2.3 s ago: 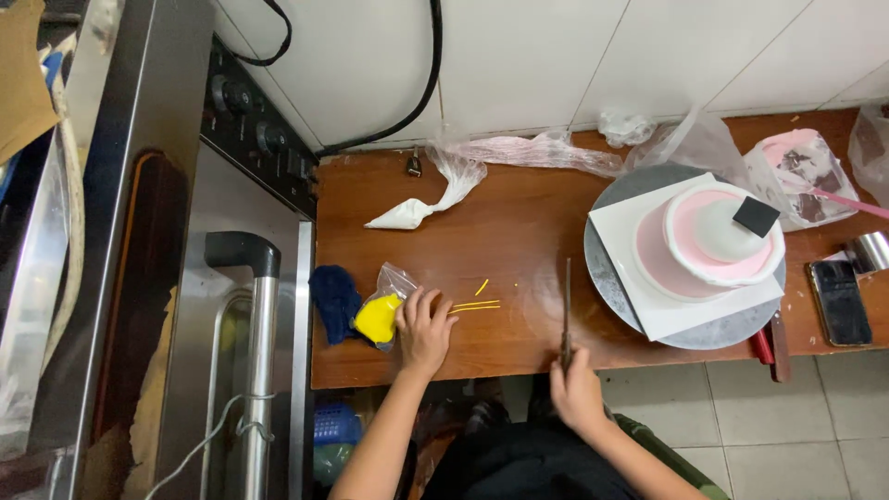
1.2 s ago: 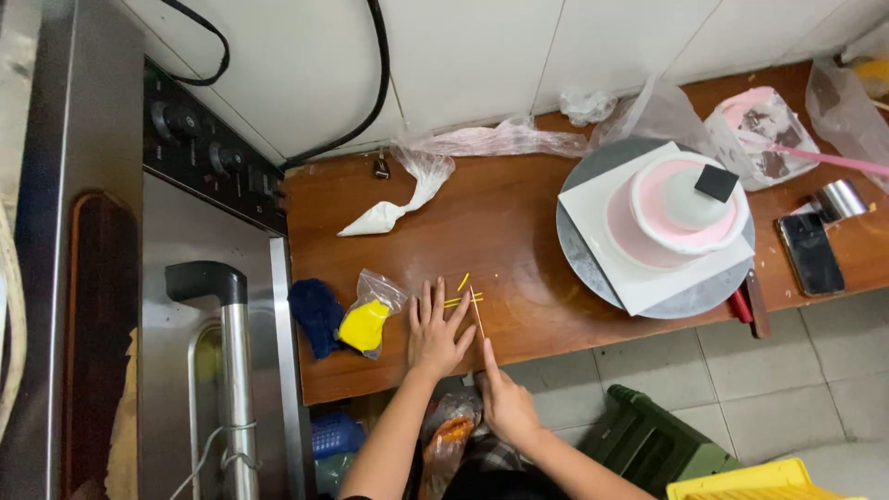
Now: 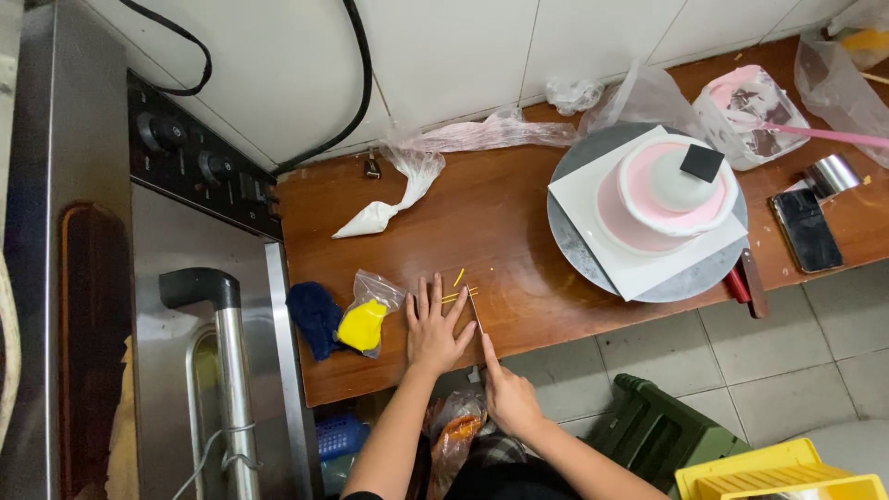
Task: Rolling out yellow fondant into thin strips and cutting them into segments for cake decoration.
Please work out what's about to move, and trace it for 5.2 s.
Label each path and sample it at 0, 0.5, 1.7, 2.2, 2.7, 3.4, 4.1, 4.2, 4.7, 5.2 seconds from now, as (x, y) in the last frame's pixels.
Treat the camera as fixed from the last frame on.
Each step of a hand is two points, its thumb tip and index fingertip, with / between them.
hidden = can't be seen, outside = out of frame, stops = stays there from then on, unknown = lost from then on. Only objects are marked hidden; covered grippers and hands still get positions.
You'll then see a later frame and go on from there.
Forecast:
long knife with dark handle: (481, 335) (486, 335) (481, 332) (483, 336) (481, 334) (489, 339) (490, 337) (492, 338) (493, 343) (506, 351)
left hand: (474, 324)/(464, 287) (475, 324)/(464, 285) (473, 325)/(463, 288) (471, 324)/(460, 286) (471, 324)/(461, 286) (471, 324)/(459, 284) (463, 320)/(454, 289) (461, 319)/(455, 290) (463, 305)/(470, 286) (465, 306)/(475, 286)
right hand: (489, 381)/(489, 337) (492, 384)/(494, 340) (489, 377)/(489, 334) (491, 382)/(490, 339) (490, 378)/(488, 335) (500, 387)/(496, 340) (506, 388)/(498, 341) (505, 389)/(499, 342) (507, 393)/(500, 346) (521, 404)/(517, 356)

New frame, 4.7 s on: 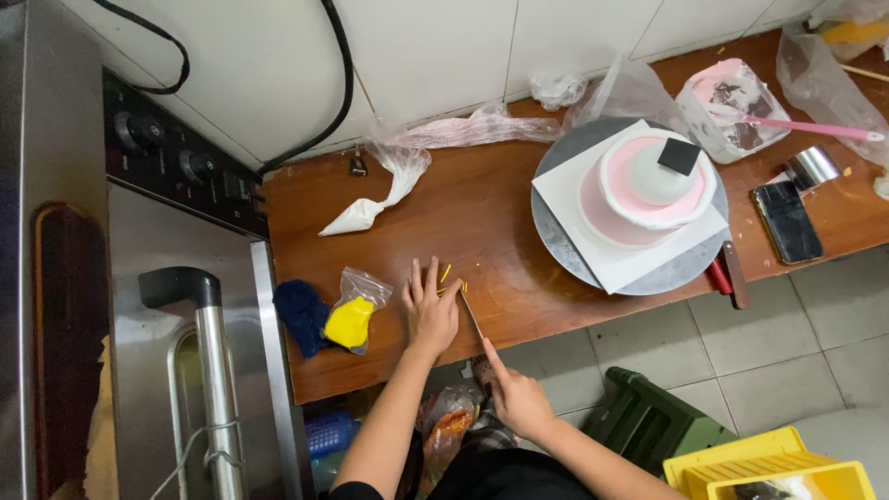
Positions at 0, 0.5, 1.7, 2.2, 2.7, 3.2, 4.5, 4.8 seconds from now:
long knife with dark handle: (482, 337) (495, 346) (499, 329) (520, 360) (467, 329) (465, 331) (468, 338) (495, 339)
left hand: (452, 301)/(459, 282) (454, 301)/(464, 282) (457, 303)/(464, 282) (444, 301)/(444, 282) (445, 299)/(443, 289) (443, 301)/(445, 286) (437, 297)/(433, 290) (449, 295)/(449, 281)
right hand: (496, 387)/(489, 340) (510, 397)/(506, 350) (508, 370)/(503, 325) (517, 380)/(512, 333) (477, 371)/(473, 329) (476, 373)/(472, 330) (483, 380)/(476, 339) (505, 385)/(501, 341)

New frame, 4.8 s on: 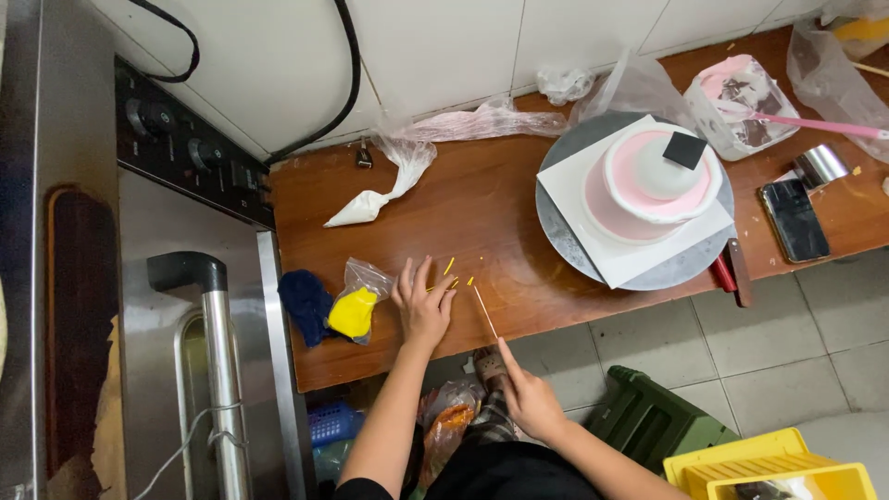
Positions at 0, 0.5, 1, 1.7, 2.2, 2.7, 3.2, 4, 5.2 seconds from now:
long knife with dark handle: (497, 337) (533, 355) (532, 357) (534, 357) (535, 358) (518, 344) (498, 334) stops
right hand: (506, 383)/(503, 340) (537, 406)/(540, 361) (536, 408)/(538, 364) (537, 409)/(539, 364) (538, 408)/(540, 364) (523, 392)/(522, 347) (506, 372)/(500, 329) stops

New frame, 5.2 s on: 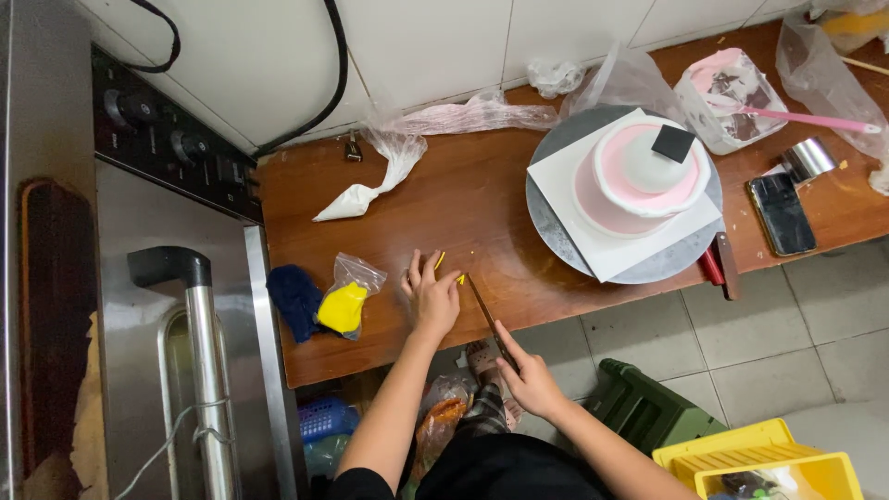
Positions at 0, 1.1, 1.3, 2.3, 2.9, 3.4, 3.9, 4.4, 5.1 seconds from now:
long knife with dark handle: (492, 324) (523, 266) stops
short yellow fondant strip: (439, 260) (441, 255) (438, 254) (444, 312) (423, 300) stops
small yellow fondant offcuts: (461, 279) (461, 277) (461, 277) (466, 287) (477, 299) (477, 302) (483, 305) stops
left hand: (453, 286)/(460, 275) (442, 263)/(437, 263) (440, 264)/(436, 264) (448, 317)/(442, 319) (473, 303)/(463, 288) (474, 305)/(472, 297) (477, 308)/(475, 300) (480, 309)/(478, 304) (431, 301)/(427, 302)
right hand: (503, 365)/(497, 322) (510, 310)/(502, 293) (490, 292)/(482, 277) (471, 287)/(470, 285) (485, 300)/(483, 299) (486, 305)/(478, 300) stops

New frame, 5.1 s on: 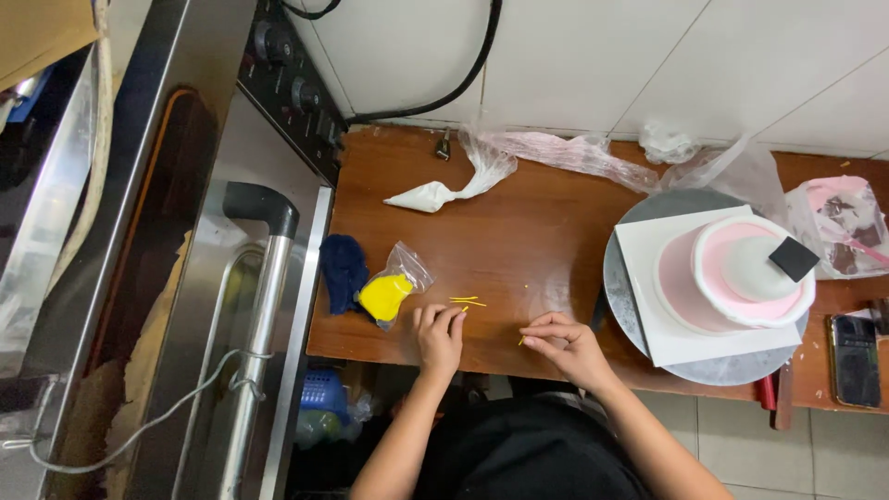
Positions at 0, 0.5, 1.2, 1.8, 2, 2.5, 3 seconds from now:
short yellow fondant strip: (461, 311) (484, 329) (484, 322) (483, 321) stops
small yellow fondant offcuts: (521, 342) (544, 323) (553, 301) stops
left hand: (465, 314)/(461, 313) (488, 340)/(481, 320) (508, 369)/(485, 320) (497, 373)/(476, 319) (495, 367)/(484, 316) (495, 368)/(482, 314) (497, 365)/(477, 315)
right hand: (524, 345)/(521, 333) (548, 326)/(549, 319) (553, 317)/(552, 308) (479, 380)/(491, 324) (473, 372)/(491, 317) stops

